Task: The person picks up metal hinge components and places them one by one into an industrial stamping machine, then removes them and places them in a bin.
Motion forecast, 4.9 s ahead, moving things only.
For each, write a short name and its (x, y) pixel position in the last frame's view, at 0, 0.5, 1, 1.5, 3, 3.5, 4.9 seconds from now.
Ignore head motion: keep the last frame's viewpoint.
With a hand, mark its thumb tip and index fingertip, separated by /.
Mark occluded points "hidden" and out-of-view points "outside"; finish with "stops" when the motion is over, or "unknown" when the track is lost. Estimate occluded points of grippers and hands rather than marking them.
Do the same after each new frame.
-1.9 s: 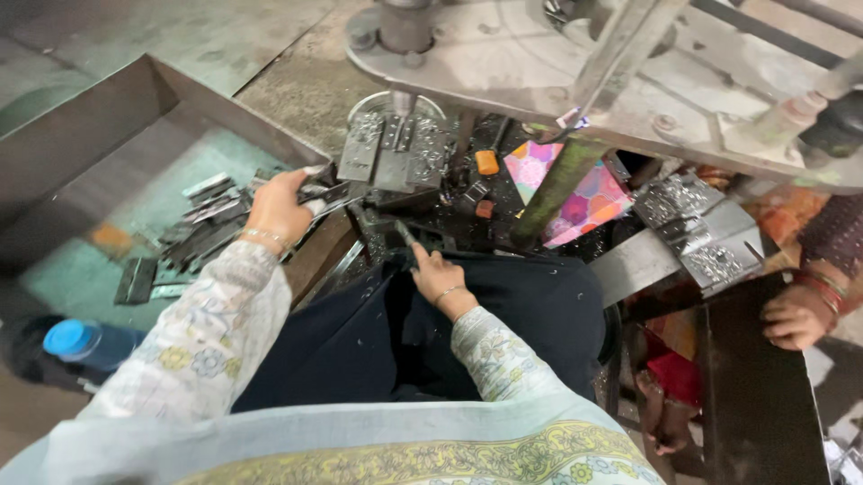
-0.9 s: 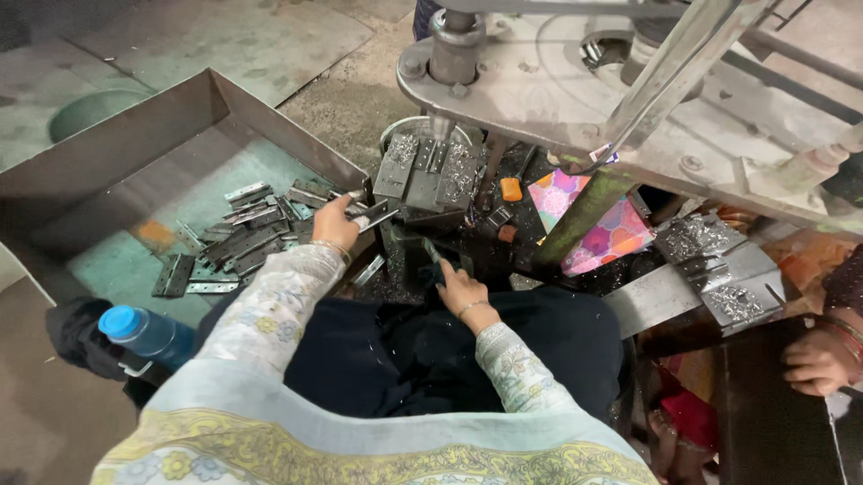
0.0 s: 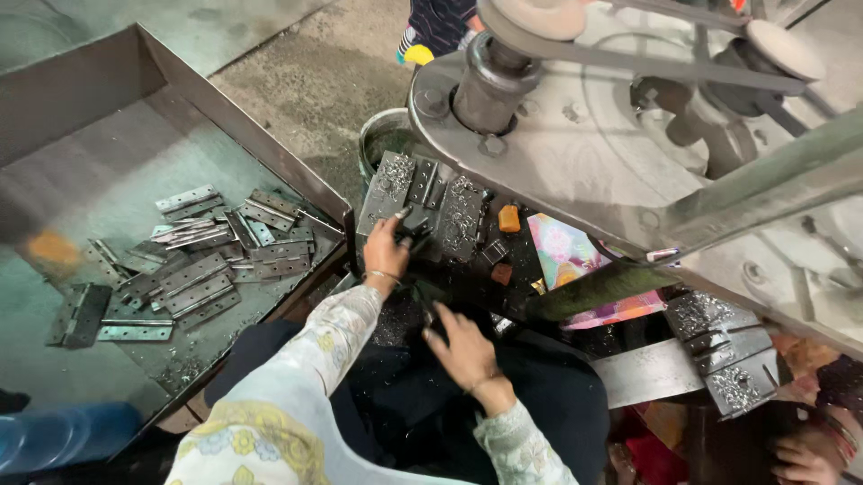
steel hinge: (415, 226) (427, 230) (417, 241) (411, 226) (410, 201) (410, 192) (419, 194)
metal machine lever handle: (426, 307) (426, 307) (426, 307) (426, 307) (414, 348) (419, 333) (422, 328)
left hand: (409, 237)/(400, 214) (413, 239)/(398, 216) (406, 235)/(392, 212) (404, 261)/(403, 249) (406, 233)/(404, 229) (404, 222)/(403, 218) (416, 224)/(410, 220)
right hand: (427, 333)/(440, 301) (430, 254)/(439, 252) (432, 254)/(432, 244) (426, 300)/(427, 279) (408, 366)/(426, 338) (415, 362)/(430, 331) (419, 357)/(434, 326)

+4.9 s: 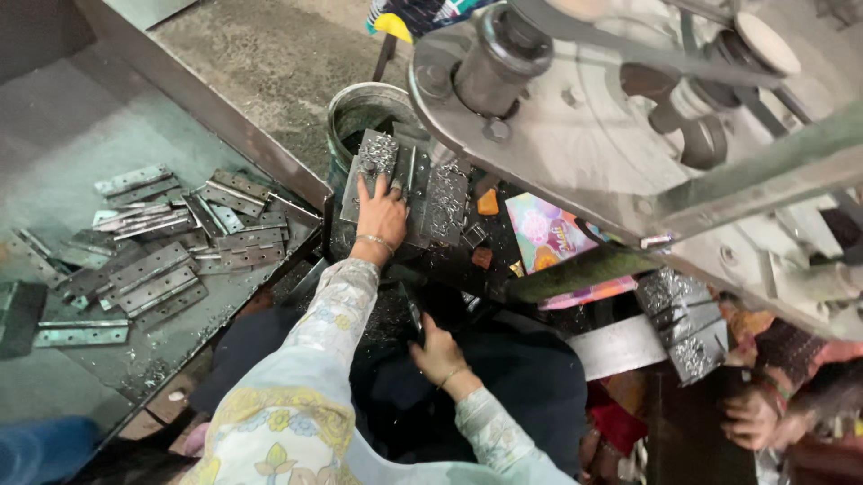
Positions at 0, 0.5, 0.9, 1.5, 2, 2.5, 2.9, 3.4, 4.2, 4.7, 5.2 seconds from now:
steel hinge: (410, 175) (413, 207) (420, 213) (425, 210) (407, 195) (403, 191) (401, 179) (401, 178) (404, 168) (415, 162) (407, 158)
metal machine lever handle: (414, 315) (425, 300) (422, 307) (414, 300) (415, 288) (410, 328) (414, 313) (408, 316) (412, 317) (417, 327) (415, 304)
left hand: (407, 207)/(399, 202) (400, 253)/(398, 243) (403, 242)/(406, 227) (393, 206)/(388, 190) (402, 235)/(398, 223) (395, 227)/(391, 223) (397, 217)/(395, 213) (391, 212)/(388, 207) (401, 213)/(397, 206) (408, 202)/(401, 192) (323, 203)/(313, 186)
right hand: (411, 344)/(424, 312) (424, 332)/(436, 300) (419, 338)/(433, 306) (451, 231)/(462, 219) (421, 298)/(427, 268) (401, 351)/(415, 324) (412, 349)/(424, 317) (401, 348)/(418, 313) (406, 350)/(423, 315) (404, 350)/(418, 321) (415, 342)/(426, 313)

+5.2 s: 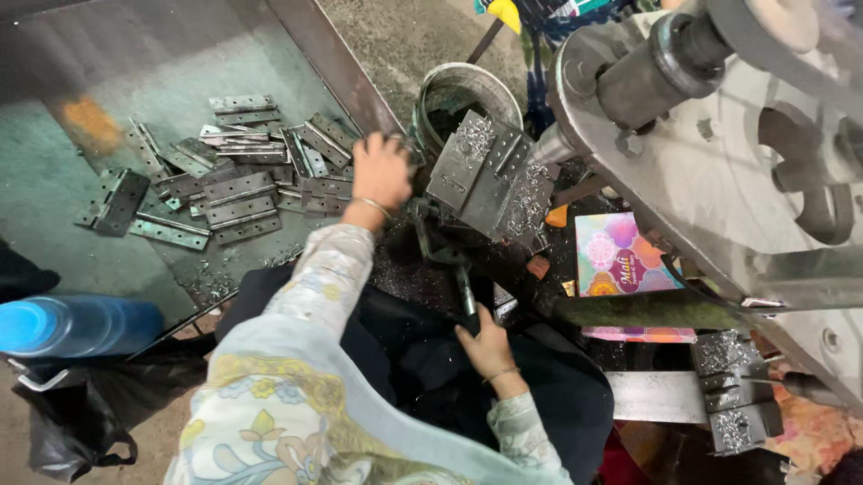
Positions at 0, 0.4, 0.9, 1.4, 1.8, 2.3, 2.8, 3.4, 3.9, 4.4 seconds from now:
steel hinge: (506, 152) (506, 152) (506, 152) (506, 152) (506, 152) (511, 135) hidden hidden hidden hidden
steel hinge: (305, 156) (300, 152) (279, 134) (398, 161) (490, 182) (490, 178) (499, 166) stops
metal machine lever handle: (467, 292) (468, 291) (469, 290) (471, 291) (470, 293) (467, 293) (451, 304) (447, 311) (459, 302) (450, 311)
left hand: (409, 169)/(404, 150) (300, 159)/(287, 142) (285, 149)/(258, 120) (400, 173)/(388, 120) (466, 206)/(476, 184) (471, 223)/(469, 214) (477, 210)/(474, 201) (475, 198)/(473, 189) stops
right hand: (459, 330)/(475, 305) (458, 325)/(476, 298) (460, 324)/(477, 297) (462, 324)/(480, 295) (459, 326)/(479, 297) (455, 325)/(476, 296) (439, 330)/(461, 305) (435, 334)/(457, 309) (447, 335)/(467, 307) (437, 333)/(460, 307)

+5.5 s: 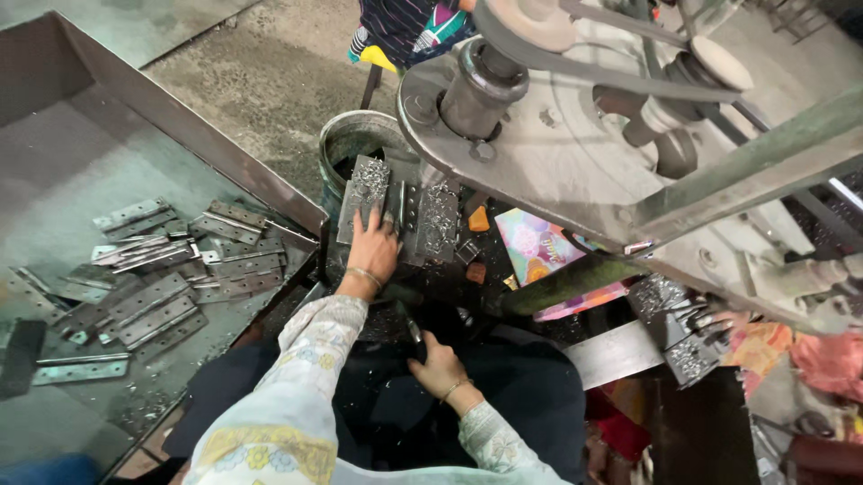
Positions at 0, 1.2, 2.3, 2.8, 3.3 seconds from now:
steel hinge: (401, 206) (437, 244) (395, 215) (389, 206) (399, 205)
metal machine lever handle: (413, 330) (410, 327) (401, 344) (402, 333) (407, 341)
right hand: (410, 362)/(423, 333) (450, 263)/(459, 253) (397, 372)/(412, 342) (401, 366)/(414, 337) (400, 379)/(417, 344)

